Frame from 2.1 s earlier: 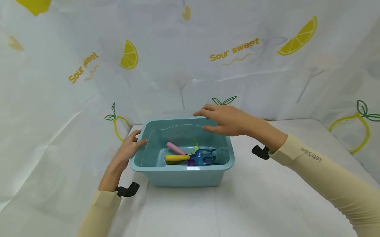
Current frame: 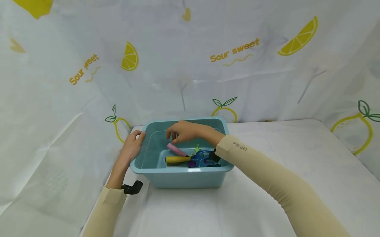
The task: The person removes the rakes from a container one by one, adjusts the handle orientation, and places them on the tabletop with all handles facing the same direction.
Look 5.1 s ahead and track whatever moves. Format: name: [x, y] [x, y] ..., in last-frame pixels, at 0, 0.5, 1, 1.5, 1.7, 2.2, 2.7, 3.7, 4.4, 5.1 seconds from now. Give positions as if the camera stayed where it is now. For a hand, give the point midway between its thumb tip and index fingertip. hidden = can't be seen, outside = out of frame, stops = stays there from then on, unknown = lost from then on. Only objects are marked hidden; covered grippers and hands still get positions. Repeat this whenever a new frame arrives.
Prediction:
blue rake with yellow handle: [192, 159] [192, 159] [192, 159] [192, 159] [192, 159] [192, 159] [192, 160] [184, 153] [182, 148] [182, 148]
right hand: [173, 142] [173, 147] [172, 147] [171, 153] [173, 157] [179, 161] [181, 162] [169, 153] [165, 148] [166, 148]

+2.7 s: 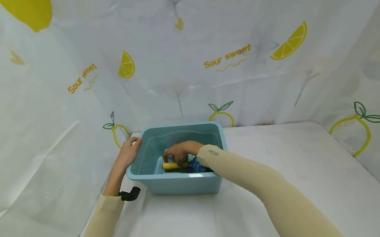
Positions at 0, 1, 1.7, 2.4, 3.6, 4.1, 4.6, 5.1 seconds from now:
blue rake with yellow handle: [188, 165] [180, 157] [178, 153] [177, 152] [177, 142] [180, 135] [188, 130] [200, 124]
right hand: [177, 166] [166, 158] [161, 153] [162, 153] [163, 142] [166, 136] [175, 131] [187, 125]

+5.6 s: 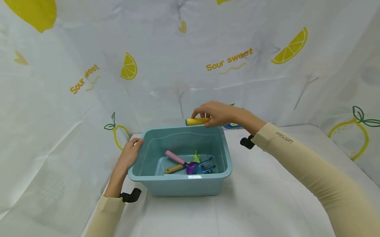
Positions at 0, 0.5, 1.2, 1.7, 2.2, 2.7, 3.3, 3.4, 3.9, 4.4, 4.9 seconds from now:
blue rake with yellow handle: [216, 121] [229, 118] [248, 120] [253, 127] [254, 137] [254, 143] stops
right hand: [203, 123] [218, 118] [237, 120] [243, 127] [244, 138] [246, 145] [244, 145] [245, 145] [247, 137] [244, 121] [225, 114]

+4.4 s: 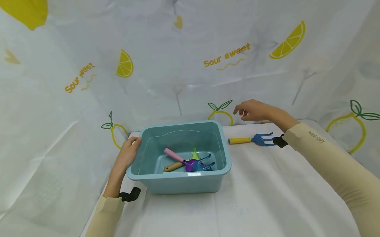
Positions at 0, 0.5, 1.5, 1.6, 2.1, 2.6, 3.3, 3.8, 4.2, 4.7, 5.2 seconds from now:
right hand: [242, 117] [224, 111] [174, 123] [174, 125] [171, 135] [170, 142] [171, 148] [172, 153] unknown

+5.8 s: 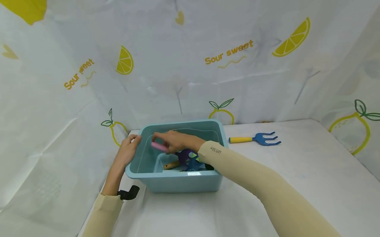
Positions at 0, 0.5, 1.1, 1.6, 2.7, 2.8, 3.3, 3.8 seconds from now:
purple rake with pink handle: [177, 153] [176, 149] [176, 147] [176, 146] [185, 131] [188, 129] [216, 123] [239, 124]
right hand: [162, 148] [160, 145] [160, 142] [160, 143] [165, 129] [168, 127] [196, 120] [220, 122]

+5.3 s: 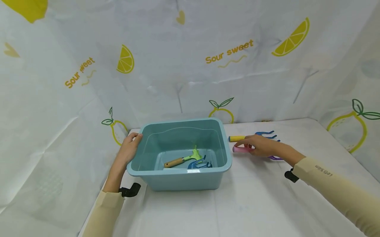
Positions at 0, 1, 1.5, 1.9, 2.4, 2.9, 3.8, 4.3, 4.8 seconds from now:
right hand: [247, 150] [246, 156] [248, 152] [257, 134] [237, 116] [196, 113] [168, 137] [167, 143] [166, 155]

